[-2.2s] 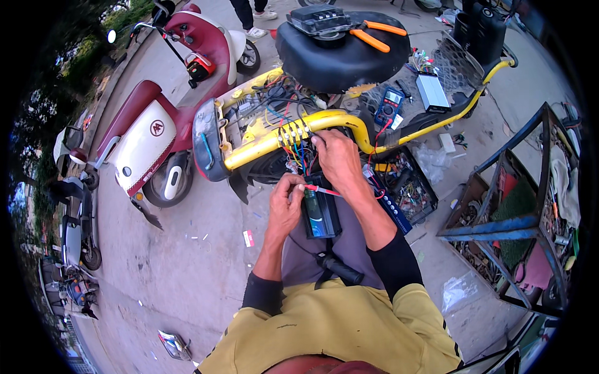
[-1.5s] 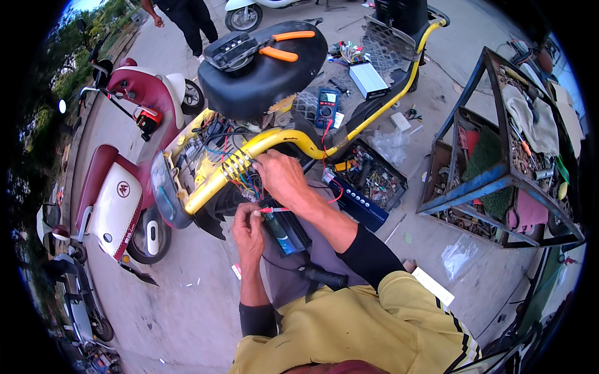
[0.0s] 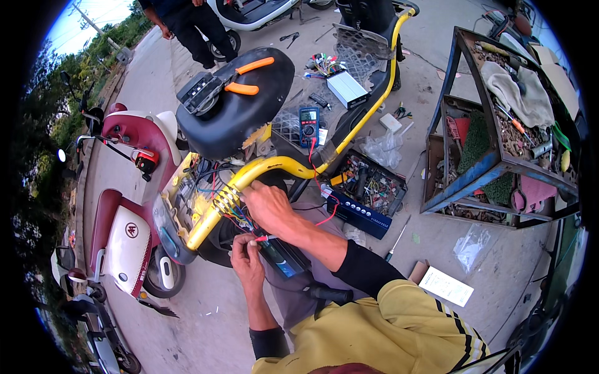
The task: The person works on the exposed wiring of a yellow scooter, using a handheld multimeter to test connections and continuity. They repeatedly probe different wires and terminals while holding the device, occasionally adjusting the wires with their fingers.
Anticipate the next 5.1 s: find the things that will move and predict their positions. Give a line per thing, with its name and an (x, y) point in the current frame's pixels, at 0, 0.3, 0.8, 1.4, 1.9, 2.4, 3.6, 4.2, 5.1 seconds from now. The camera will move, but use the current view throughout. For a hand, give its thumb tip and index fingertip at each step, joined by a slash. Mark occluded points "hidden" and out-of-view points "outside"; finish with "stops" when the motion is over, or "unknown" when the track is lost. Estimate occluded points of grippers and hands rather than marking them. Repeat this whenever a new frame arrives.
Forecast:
red multimeter probe: (267, 237) (266, 238) (266, 237) (267, 236) (266, 237) (267, 236) (266, 229) (271, 231) (280, 223)
left hand: (252, 239)/(254, 240) (252, 240)/(254, 240) (252, 239)/(254, 240) (253, 239)/(254, 240) (252, 240)/(254, 240) (253, 240)/(254, 240) (246, 243)/(248, 238) (247, 244)/(245, 239) (243, 247)/(246, 247)
right hand: (246, 199)/(250, 195) (246, 199)/(250, 195) (245, 199)/(250, 194) (246, 199)/(250, 195) (250, 199)/(251, 197) (248, 201)/(252, 195) (261, 238)/(259, 226) (265, 238)/(265, 230) (273, 228)/(272, 222)

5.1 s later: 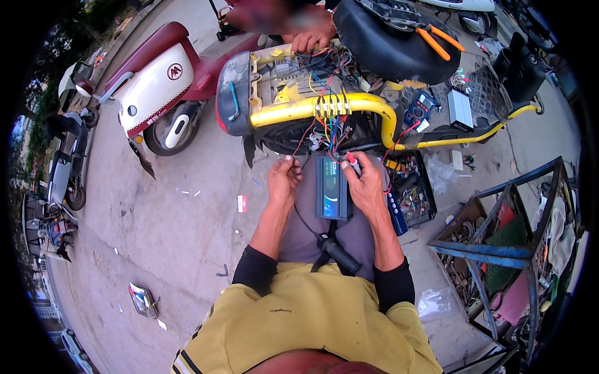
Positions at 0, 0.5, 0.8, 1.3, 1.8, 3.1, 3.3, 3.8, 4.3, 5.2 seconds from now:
red multimeter probe: (354, 164) (352, 167) (349, 168) (410, 145) (430, 122) hidden hidden hidden hidden hidden
thin red wire: (299, 145) (312, 148) (322, 150) (325, 156) (327, 158) (326, 154) (324, 155) (326, 159) (327, 157) (320, 153)
left hand: (288, 158)/(291, 159) (320, 171)/(318, 162) (329, 167)/(328, 160) (324, 168)/(324, 168) (325, 174)/(326, 172) (323, 173)/(323, 172) (323, 175)/(324, 173) (327, 179)/(326, 175) (326, 189)/(326, 179) (298, 157)/(296, 144)
right hand: (344, 163)/(346, 157) (340, 166)/(343, 160) (338, 168)/(341, 163) (398, 150)/(394, 141) (423, 126)/(427, 124) (397, 92)/(403, 84) (408, 98)/(411, 92) (359, 173)/(368, 158) (340, 185)/(355, 162) (334, 191)/(357, 155)

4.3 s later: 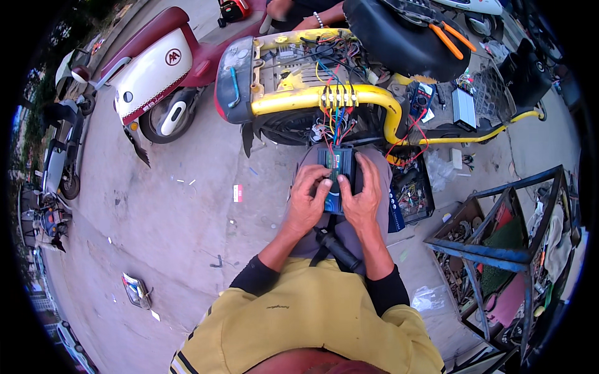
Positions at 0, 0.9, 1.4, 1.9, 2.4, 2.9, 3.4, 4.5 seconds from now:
black controller box with blue-green label: (336, 180) (338, 181) (339, 181) (338, 181) (338, 180) (339, 166) (336, 143) (336, 154)
left hand: (328, 182)/(328, 171) (300, 147)/(298, 134) (301, 137)/(309, 128) (305, 141)/(311, 131) (312, 144)/(315, 132) (299, 149)/(300, 134) (290, 156)/(288, 142) (315, 179)/(299, 181)
right hand: (342, 178)/(359, 156) (335, 184)/(361, 149) (337, 183)/(362, 150) (340, 183)/(363, 149) (331, 186)/(363, 144) (333, 175)/(368, 131) (327, 155)/(360, 123) (381, 157)/(385, 159)

